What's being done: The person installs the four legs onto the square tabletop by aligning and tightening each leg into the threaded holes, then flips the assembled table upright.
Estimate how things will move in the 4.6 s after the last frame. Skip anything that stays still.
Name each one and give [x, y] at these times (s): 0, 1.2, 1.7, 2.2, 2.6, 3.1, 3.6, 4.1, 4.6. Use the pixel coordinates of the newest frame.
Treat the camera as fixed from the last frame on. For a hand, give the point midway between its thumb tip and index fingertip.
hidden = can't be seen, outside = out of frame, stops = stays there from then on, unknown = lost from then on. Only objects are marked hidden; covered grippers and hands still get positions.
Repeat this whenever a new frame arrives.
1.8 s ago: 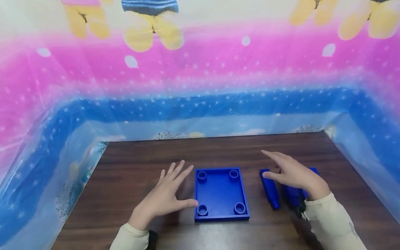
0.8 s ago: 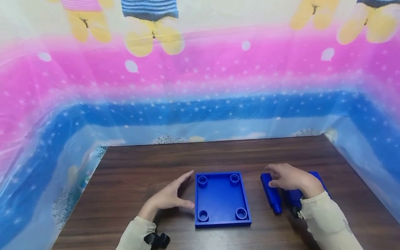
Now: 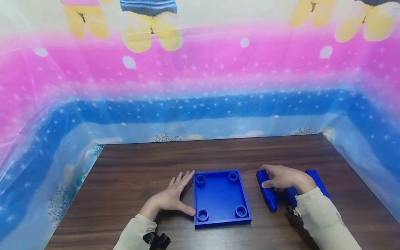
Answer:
blue square table leg: [266, 189] [257, 174] [232, 157] [212, 155] [206, 159] [203, 165] [202, 167] stops
right hand: [254, 176] [244, 157] [225, 144] [207, 144] [202, 150] [199, 156] [198, 159] stops

